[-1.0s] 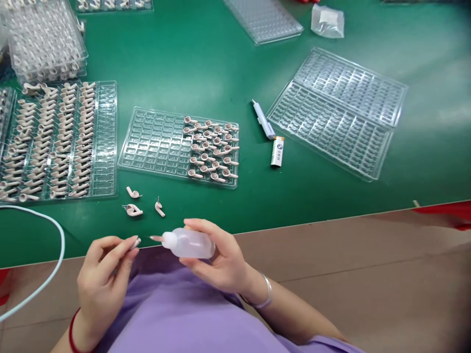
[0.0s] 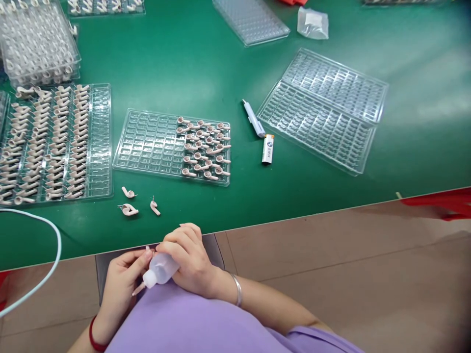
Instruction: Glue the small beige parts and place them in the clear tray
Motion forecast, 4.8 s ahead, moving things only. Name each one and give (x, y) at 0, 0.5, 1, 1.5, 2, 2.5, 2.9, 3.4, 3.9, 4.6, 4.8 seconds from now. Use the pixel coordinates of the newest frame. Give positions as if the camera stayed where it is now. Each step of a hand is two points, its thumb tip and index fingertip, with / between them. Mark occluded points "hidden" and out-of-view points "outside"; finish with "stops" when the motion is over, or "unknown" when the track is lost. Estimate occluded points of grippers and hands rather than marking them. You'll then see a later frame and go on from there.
translucent glue bottle: (161, 269) (161, 267) (200, 251) (217, 226) (221, 220) (222, 221) (230, 148) (203, 123) (205, 121) (182, 232) (177, 229)
small beige earbud shell: (147, 251) (147, 250) (160, 262) (174, 197) (179, 132) (182, 138) stops
small beige earbud shell: (155, 207) (155, 207) (155, 207) (155, 207) (155, 207) (155, 207) (160, 202) (159, 209) (158, 208) (144, 242) (142, 241)
left hand: (154, 253)/(156, 254) (154, 252)/(155, 252) (161, 268)/(166, 267) (170, 202)/(176, 200) (177, 132)/(180, 137) (155, 182)/(157, 186) (157, 197)/(154, 203) (152, 209)/(151, 214) (158, 209)/(157, 209) (147, 249)/(149, 242) (144, 246)/(146, 241)
right hand: (166, 249)/(159, 253) (168, 248)/(159, 251) (181, 250)/(190, 238) (192, 226)/(207, 217) (197, 221)/(211, 210) (197, 220)/(211, 211) (205, 158)/(211, 146) (183, 136)/(188, 132) (185, 135)/(190, 130) (174, 253)/(174, 221) (167, 250)/(173, 216)

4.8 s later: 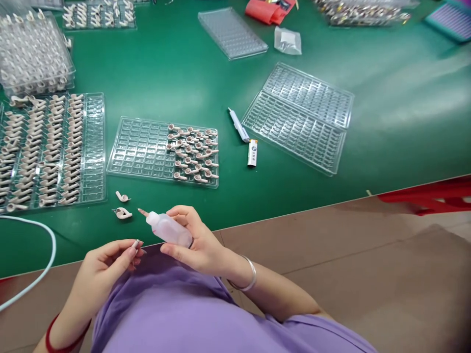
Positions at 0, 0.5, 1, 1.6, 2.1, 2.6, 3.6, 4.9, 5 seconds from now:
translucent glue bottle: (170, 230) (164, 238) (167, 238) (175, 242) (176, 244) (176, 244) (157, 268) (203, 215) (205, 214)
small beige earbud shell: (136, 244) (144, 253) (146, 253) (133, 232) (133, 231) (133, 232) (146, 252) (152, 245) (156, 238)
left hand: (138, 248)/(141, 244) (144, 256)/(150, 257) (147, 256)/(154, 258) (127, 241)/(131, 230) (128, 240)/(132, 229) (128, 239)/(133, 229) (151, 257)/(151, 260) (152, 251)/(155, 246) (153, 243)/(156, 238)
right hand: (160, 252)/(166, 219) (148, 259)/(151, 231) (150, 258)/(154, 228) (169, 253)/(166, 233) (170, 254)/(166, 234) (170, 254)/(166, 234) (162, 257)/(155, 253) (182, 224)/(193, 208) (183, 222)/(194, 207)

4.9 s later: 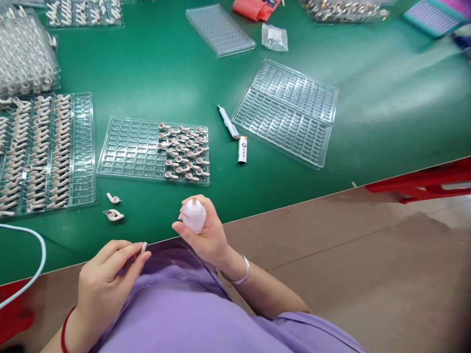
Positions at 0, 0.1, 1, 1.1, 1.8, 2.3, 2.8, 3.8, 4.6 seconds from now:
translucent glue bottle: (194, 215) (194, 213) (193, 212) (193, 212) (191, 208) (176, 142) (188, 147) (173, 238) (163, 246)
small beige earbud shell: (144, 247) (147, 239) (165, 153) (161, 155) stops
small beige earbud shell: (113, 198) (113, 198) hidden hidden hidden (122, 201) (131, 217) (143, 253) (117, 238)
left hand: (144, 253)/(146, 247) (145, 244)/(147, 239) (158, 151)/(161, 151) (151, 152)/(152, 151) (117, 192)/(116, 195) (124, 214)/(121, 209) (130, 227)/(121, 212) (145, 258)/(151, 255) (113, 246)/(115, 234)
right hand: (173, 224)/(184, 208) (174, 223)/(184, 206) (179, 221)/(189, 202) (180, 221)/(190, 202) (178, 217)/(185, 199) (160, 152)/(170, 146) (170, 158)/(179, 153) (145, 264)/(154, 237) (154, 259)/(152, 236)

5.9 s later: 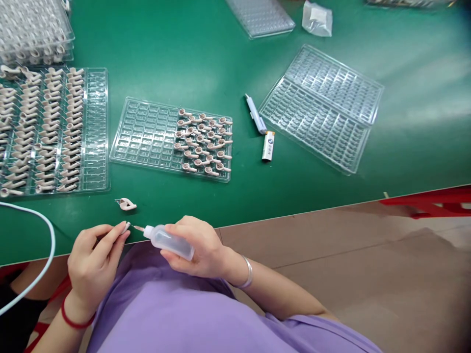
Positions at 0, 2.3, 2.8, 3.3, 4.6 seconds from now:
translucent glue bottle: (171, 242) (221, 200) (221, 200) (221, 200) (207, 209)
small beige earbud shell: (126, 227) hidden hidden (119, 218) (122, 231)
white lighter with yellow top: (269, 145) (289, 128) (254, 190) (244, 187) (269, 164)
right hand: (166, 251)/(162, 232) (276, 136)/(271, 127) (263, 183)/(259, 206) (247, 183)/(247, 204) (195, 222)/(201, 193)

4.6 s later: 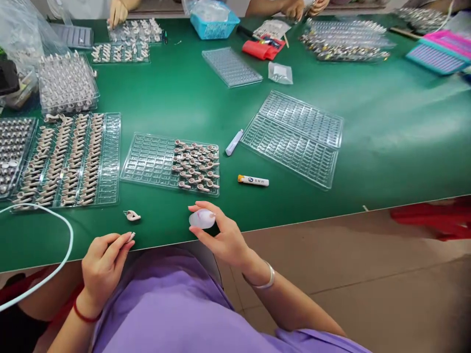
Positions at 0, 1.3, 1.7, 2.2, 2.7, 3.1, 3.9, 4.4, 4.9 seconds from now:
translucent glue bottle: (202, 219) (175, 245) (175, 244) (180, 235) (183, 231) (175, 243) (173, 243) (185, 240) (171, 268)
small beige earbud shell: (132, 236) (136, 236) (136, 235) (135, 234) (135, 235) (135, 235) (136, 235) (136, 235) (148, 255)
left hand: (129, 241)/(133, 234) (131, 241)/(134, 234) (132, 241)/(134, 233) (131, 242)/(134, 233) (131, 241)/(134, 234) (132, 241)/(135, 233) (132, 241)/(135, 233) (132, 243)/(136, 233) (151, 256)/(157, 259)
right hand: (193, 230)/(197, 205) (168, 256)/(166, 234) (168, 255)/(167, 234) (171, 250)/(174, 224) (174, 247)/(177, 221) (165, 257)/(166, 231) (163, 256)/(164, 231) (172, 256)/(176, 228) (164, 263)/(161, 248)

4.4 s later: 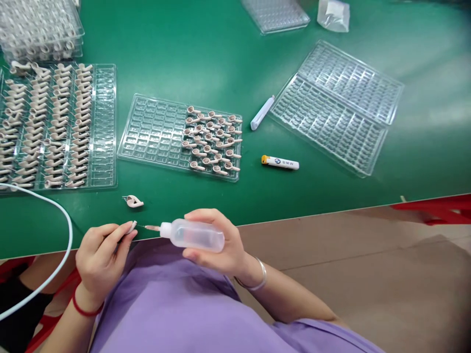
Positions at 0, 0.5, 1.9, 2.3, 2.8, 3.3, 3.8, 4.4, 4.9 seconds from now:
translucent glue bottle: (195, 235) (176, 265) (166, 263) (224, 237) (243, 208) (245, 208) (206, 213) (185, 227) (177, 239)
small beige earbud shell: (133, 226) (148, 248) (151, 243) (156, 246) (185, 146) (186, 154) stops
small beige earbud shell: (135, 200) (135, 200) (135, 200) (135, 200) (135, 200) (135, 200) (134, 198) (141, 231) (158, 255)
left hand: (128, 234)/(133, 224) (152, 251)/(158, 251) (157, 248)/(160, 249) (157, 251)/(160, 247) (182, 145)/(183, 148) (156, 165)/(155, 165) (134, 203)/(136, 199) (134, 238)/(143, 229) (150, 258)/(162, 251)
right hand: (179, 255)/(184, 220) (167, 258)/(165, 245) (167, 248)/(162, 247) (197, 230)/(209, 221) (219, 202)/(234, 197) (220, 204)/(235, 198) (192, 224)/(205, 207) (173, 242)/(178, 213) (162, 266)/(167, 229)

